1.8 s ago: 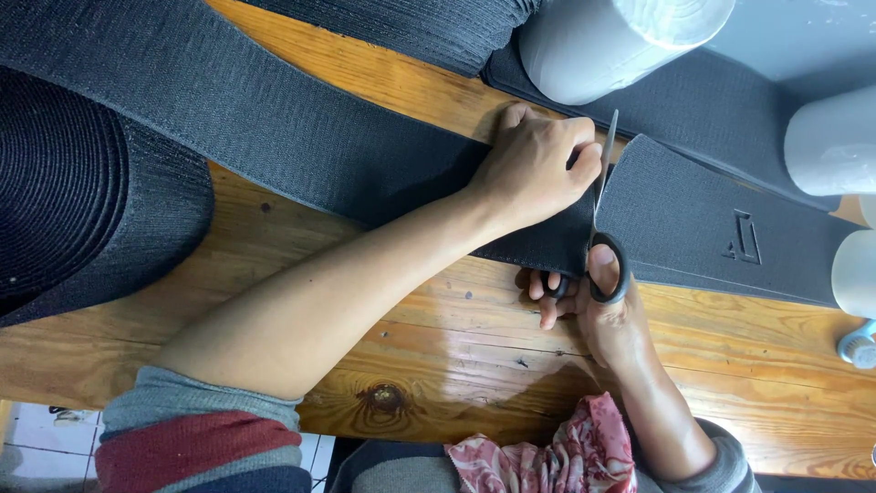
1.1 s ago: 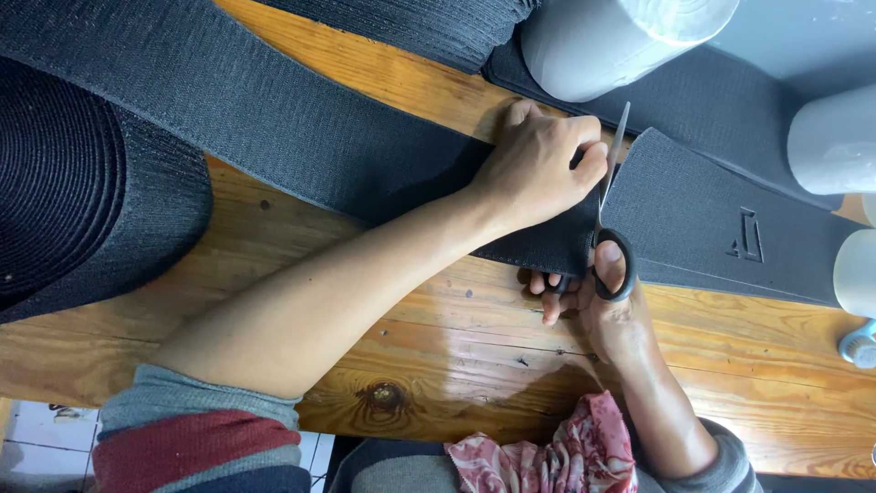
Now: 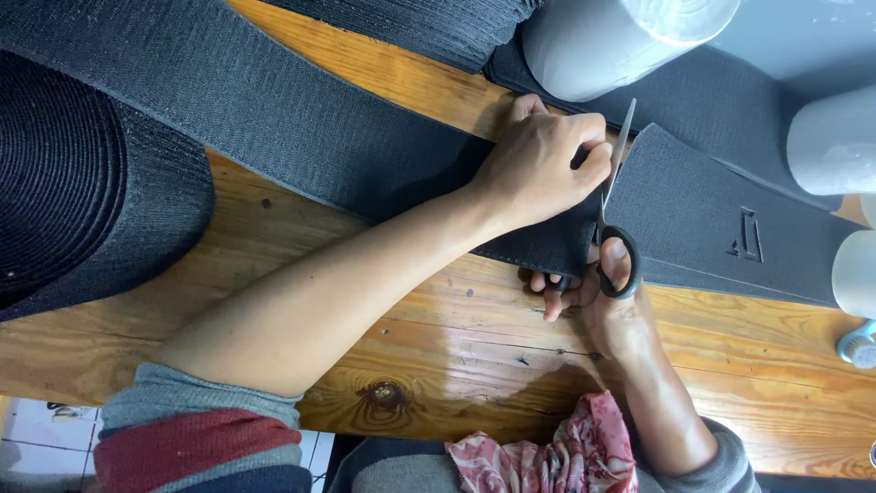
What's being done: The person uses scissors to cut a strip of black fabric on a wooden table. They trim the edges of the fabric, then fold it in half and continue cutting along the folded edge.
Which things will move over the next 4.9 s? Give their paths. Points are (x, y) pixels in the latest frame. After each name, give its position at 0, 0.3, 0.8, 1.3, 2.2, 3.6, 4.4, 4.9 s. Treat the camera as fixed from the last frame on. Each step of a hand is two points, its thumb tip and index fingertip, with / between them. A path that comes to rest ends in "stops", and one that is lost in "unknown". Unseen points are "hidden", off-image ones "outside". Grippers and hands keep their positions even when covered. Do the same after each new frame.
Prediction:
roll of black fabric: (114, 168) (115, 168) (112, 161) (106, 152) stops
left hand: (609, 148)/(587, 166) (607, 142)/(584, 166) (606, 143)/(582, 165) (592, 148)/(576, 165) (598, 160)/(582, 172) (594, 166)/(573, 179) (590, 167)/(574, 177) (589, 161)/(573, 176)

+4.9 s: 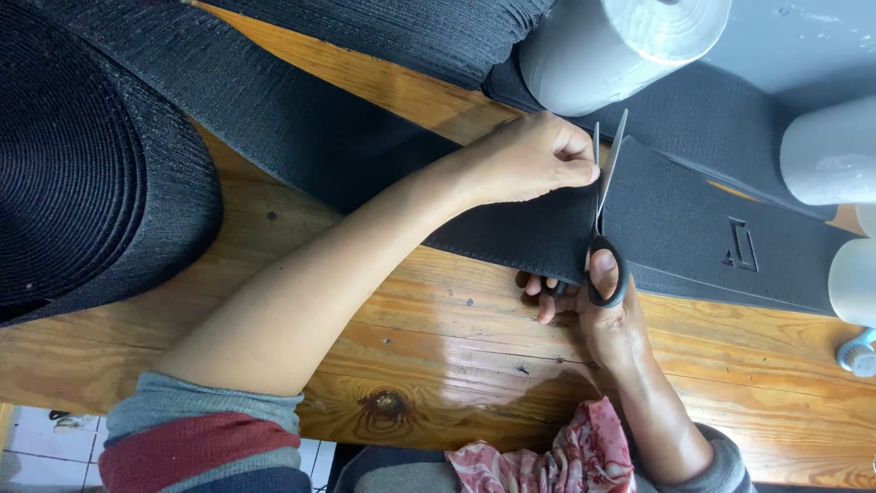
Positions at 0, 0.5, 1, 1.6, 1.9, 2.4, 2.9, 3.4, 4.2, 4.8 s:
right hand: (606, 248)/(549, 281) (615, 245)/(545, 278) (607, 245)/(547, 280) (598, 242)/(545, 280) (607, 236)/(542, 271) (597, 240)/(545, 279) (601, 236)/(542, 279) (597, 242)/(539, 276) (609, 240)/(537, 266) (587, 244)/(547, 280)

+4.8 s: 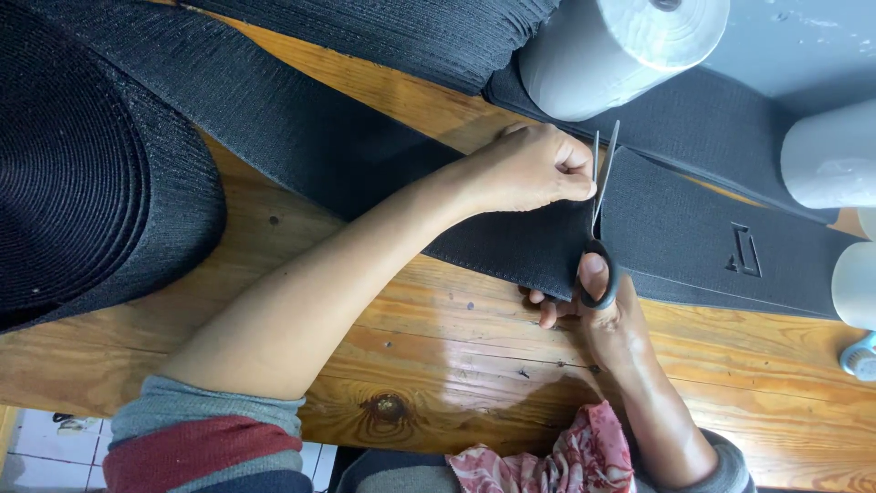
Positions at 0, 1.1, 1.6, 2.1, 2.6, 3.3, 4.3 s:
black-handled scissors: (593, 237) (591, 235) (599, 277) (693, 283) (693, 294) (682, 282) (675, 287)
roll of black fabric: (123, 174) (120, 173) (104, 162) (76, 179) (39, 201) outside (22, 213)
left hand: (592, 189)/(558, 199) (594, 189)/(556, 197) (575, 173)/(566, 175) (554, 185)/(564, 176) (550, 187)/(567, 179) (520, 298)/(514, 215) (456, 226)/(443, 176)
right hand: (587, 248)/(548, 284) (594, 254)/(547, 297) (613, 322)/(594, 345) (698, 343)/(661, 345) (696, 333)/(655, 346) (668, 319)/(643, 330) (654, 322)/(649, 324)

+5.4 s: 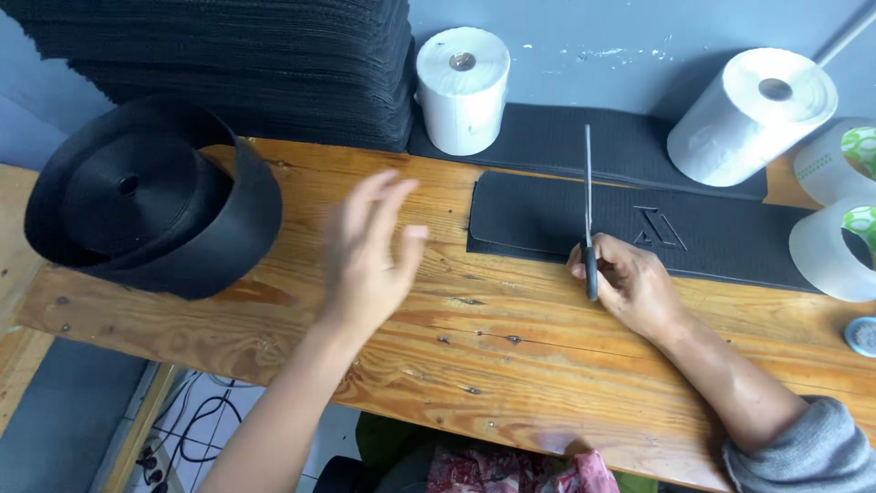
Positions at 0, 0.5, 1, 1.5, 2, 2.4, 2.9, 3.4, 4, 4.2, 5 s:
black-handled scissors: (590, 233) (598, 195) (589, 187) (571, 209) (654, 159) outside (784, 152) stops
black fabric strip with cut-out logo: (654, 229) (654, 229) (644, 229) (618, 229) (552, 235) (553, 236) (552, 234) (564, 229) (560, 225) (556, 223) (566, 200)
clear tape roll with green core: (839, 249) (839, 249) (839, 249) (839, 249) (839, 249) (839, 249) (839, 249) (838, 256) outside outside hidden
left hand: (414, 223)/(415, 183) (488, 224)/(465, 179) (483, 231)/(471, 184) (462, 219)/(456, 175) (402, 191)/(402, 161) (407, 179)/(404, 159) (406, 177)/(407, 156) (410, 181)/(411, 159) (407, 170)/(409, 144) (404, 162)/(407, 133) (380, 174)/(374, 167)
right hand: (565, 267)/(578, 271) (594, 247)/(603, 236) (586, 249)/(604, 241) (566, 259)/(581, 249) (659, 225)/(663, 196) outside (847, 199)/(848, 199) (852, 233)/(867, 213) (695, 236)/(705, 189) (689, 250)/(692, 206) (774, 210)/(796, 199)

